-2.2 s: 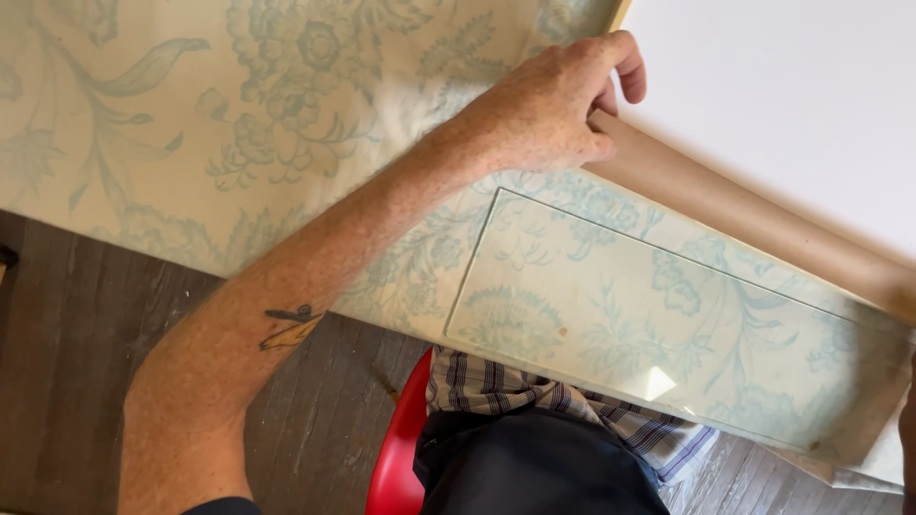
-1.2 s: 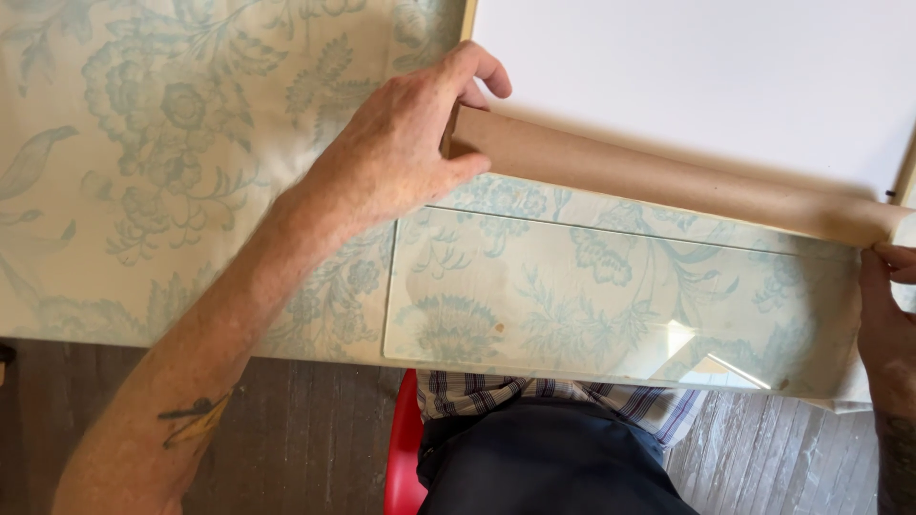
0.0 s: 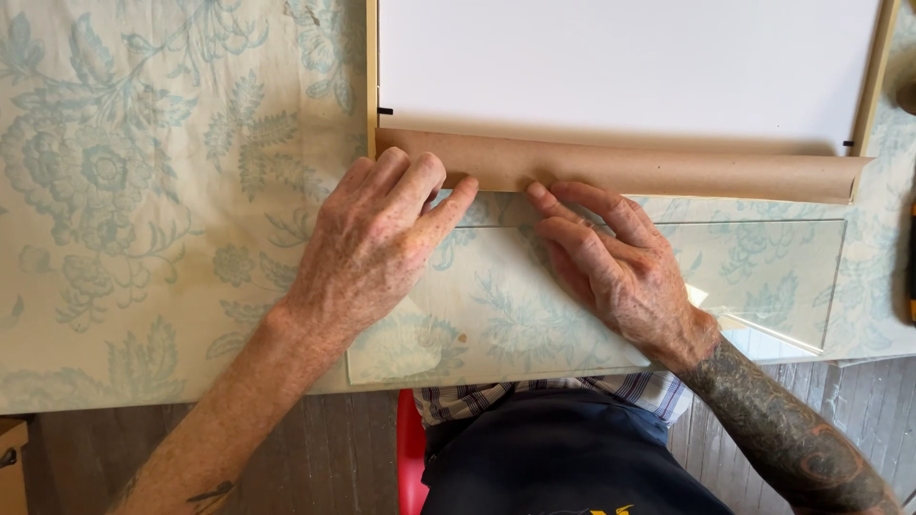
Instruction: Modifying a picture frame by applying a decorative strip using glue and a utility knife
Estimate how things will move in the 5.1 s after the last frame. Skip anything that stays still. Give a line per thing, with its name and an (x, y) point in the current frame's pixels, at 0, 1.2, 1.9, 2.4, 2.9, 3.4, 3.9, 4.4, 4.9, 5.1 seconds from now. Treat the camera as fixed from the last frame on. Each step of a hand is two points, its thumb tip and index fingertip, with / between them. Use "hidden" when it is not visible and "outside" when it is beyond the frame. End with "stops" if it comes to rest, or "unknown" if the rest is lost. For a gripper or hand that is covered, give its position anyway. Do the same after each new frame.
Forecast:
brown paper tape strip: (618, 170) (613, 166) (625, 168) (635, 168) (632, 171) (654, 166) (645, 175) (645, 173) (616, 171) (612, 167)
left hand: (420, 184)/(461, 177) (458, 170)/(470, 188) (534, 177)/(531, 197) (522, 173)/(543, 189) (619, 181)/(629, 192) (627, 194)/(626, 204) (685, 195)/(690, 204) (775, 231)/(839, 193) (717, 257)/(752, 188) (671, 251)/(697, 188)
right hand: (548, 235)/(541, 224) (545, 210)/(553, 214) (625, 213)/(620, 226) (650, 221)/(647, 230) (703, 214)/(695, 226) (744, 213)/(708, 225) (864, 212)/(844, 233) (876, 214)/(872, 234) (859, 213)/(868, 231) (849, 221)/(860, 226)

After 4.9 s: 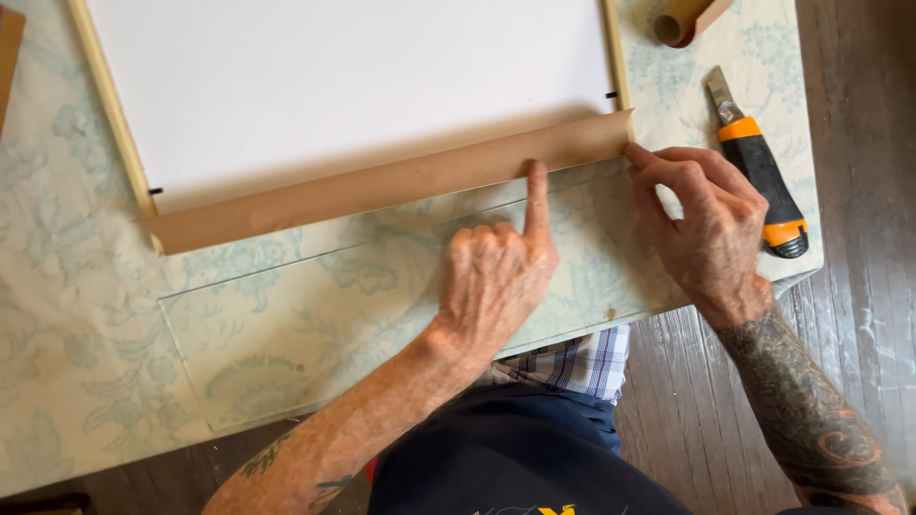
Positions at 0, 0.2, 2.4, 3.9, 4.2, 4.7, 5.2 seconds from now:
brown paper tape strip: (401, 183) (402, 180) (164, 254) (354, 182) (375, 171) (393, 182) (376, 181)
left hand: (539, 236)/(532, 166) (481, 243)/(469, 182) (153, 434)/(109, 355) (164, 250)/(160, 242) (174, 247)/(176, 240) (203, 246)/(184, 244) (179, 243)/(175, 247)
right hand: (638, 163)/(644, 180) (639, 172)/(641, 176) (149, 350)/(126, 286) (237, 229)/(216, 224) (323, 213)/(320, 207) (481, 184)/(480, 182) (612, 162)/(618, 145)

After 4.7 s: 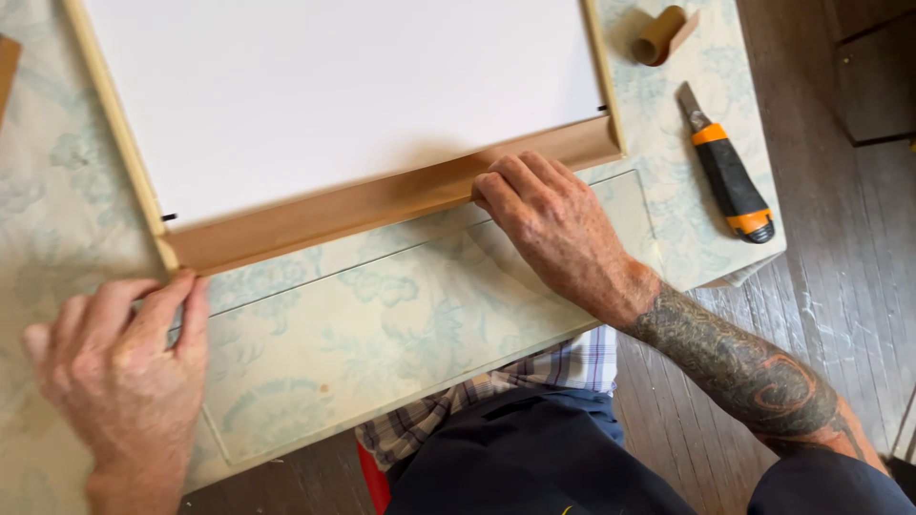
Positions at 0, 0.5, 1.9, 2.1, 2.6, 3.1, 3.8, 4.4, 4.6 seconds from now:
brown paper tape strip: (404, 197) (385, 198) (387, 189) (385, 190) (363, 196) (397, 187) (398, 198) (394, 208) (394, 206)
left hand: (202, 277)/(183, 276) (176, 275)/(174, 280) (208, 272)/(189, 268) (201, 274)/(184, 267) (178, 277)/(150, 269) (196, 276)/(180, 269) (200, 276)/(190, 281) (195, 282)/(188, 285) (197, 283)/(187, 291)
right hand: (487, 194)/(487, 193) (601, 168)/(604, 152) (382, 227)/(380, 216) (300, 237)/(310, 232) (231, 257)/(232, 255) (291, 231)/(289, 226) (519, 192)/(521, 180) (600, 176)/(601, 154) (605, 177)/(597, 156)

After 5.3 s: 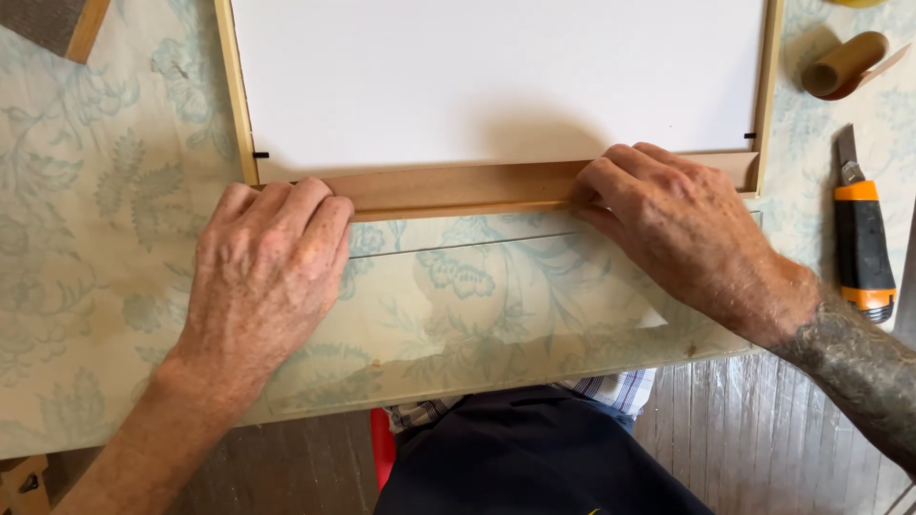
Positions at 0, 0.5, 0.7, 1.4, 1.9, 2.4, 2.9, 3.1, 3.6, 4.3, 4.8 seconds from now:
brown paper tape strip: (508, 186) (500, 182) (526, 177) (505, 181) (506, 191) (494, 182) stops
wooden sanding block: (60, 21) (60, 21) (60, 21) (60, 21) (60, 21) outside (323, 95) (387, 122) (460, 168) (274, 169) (496, 174)
left hand: (329, 208)/(326, 229) (290, 216)/(271, 218) (273, 221)/(257, 207) (269, 226)/(250, 199) (261, 219)/(248, 232) (92, 30)/outside (352, 199)/(302, 114) (331, 237)/(259, 156) (251, 211)/(223, 195) (226, 204)/(221, 220) (260, 212)/(247, 226)
right hand: (577, 211)/(593, 198) (485, 209)/(501, 202) (415, 199)/(442, 200) (377, 205)/(340, 197) (629, 213)/(631, 196) (676, 194)/(679, 162) (341, 169)/(314, 31) (433, 189)/(402, 100) (486, 208)/(442, 170) (298, 211)/(256, 171) (521, 212)/(488, 169)

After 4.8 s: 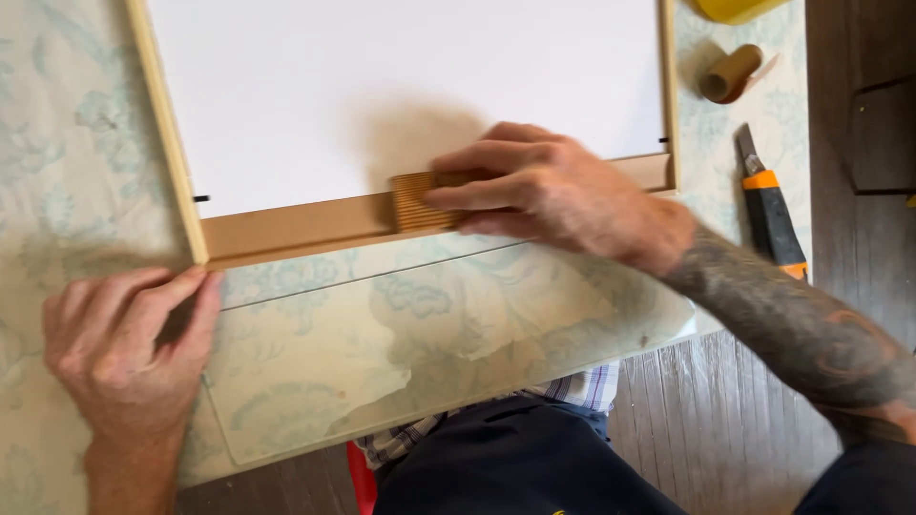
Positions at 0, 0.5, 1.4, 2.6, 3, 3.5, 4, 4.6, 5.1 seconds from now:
wooden sanding block: (441, 200) (599, 185) (280, 205) (296, 222) (441, 223) (578, 209) (570, 214) (614, 201) (549, 204)
left hand: (211, 260)/(198, 275) (201, 272)/(185, 282) (183, 271)/(163, 281) (180, 273)/(165, 236) (183, 272)/(182, 247) (178, 279)/(178, 254) (161, 293)/(149, 260) (179, 293)/(168, 254) (210, 264)/(187, 249)
right hand: (468, 233)/(432, 197) (633, 214)/(607, 178) (244, 270)/(193, 231) (300, 290)/(225, 273) (481, 266)/(429, 236) (614, 260)/(582, 208) (634, 253)/(592, 209) (654, 208)/(624, 178) (575, 223)/(545, 188)

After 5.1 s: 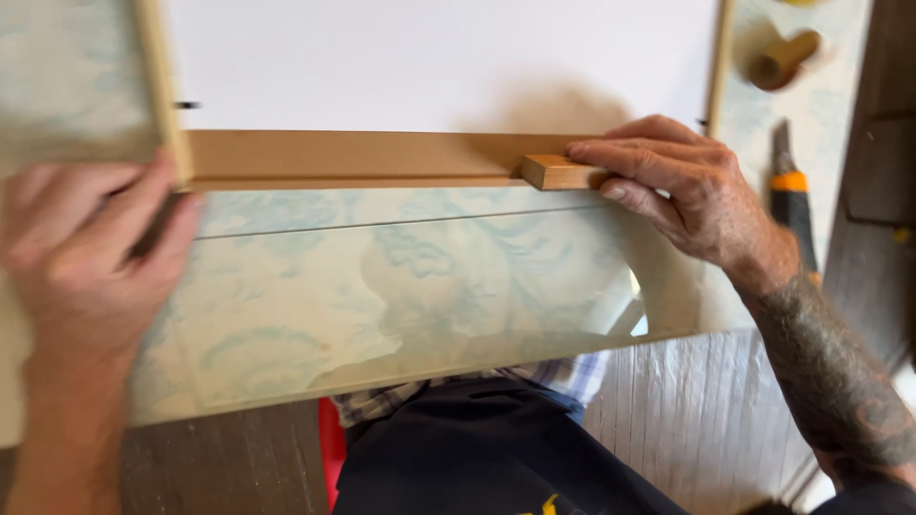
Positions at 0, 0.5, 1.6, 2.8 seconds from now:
wooden sanding block: (570, 172) (261, 169) (292, 143) (636, 159)
left hand: (193, 180)/(168, 156) (203, 178)/(158, 146) (195, 183)/(151, 151) (169, 188)/(150, 166)
right hand: (605, 187)/(577, 145) (299, 194)/(271, 145) (327, 187)/(277, 139) (649, 193)/(630, 157)

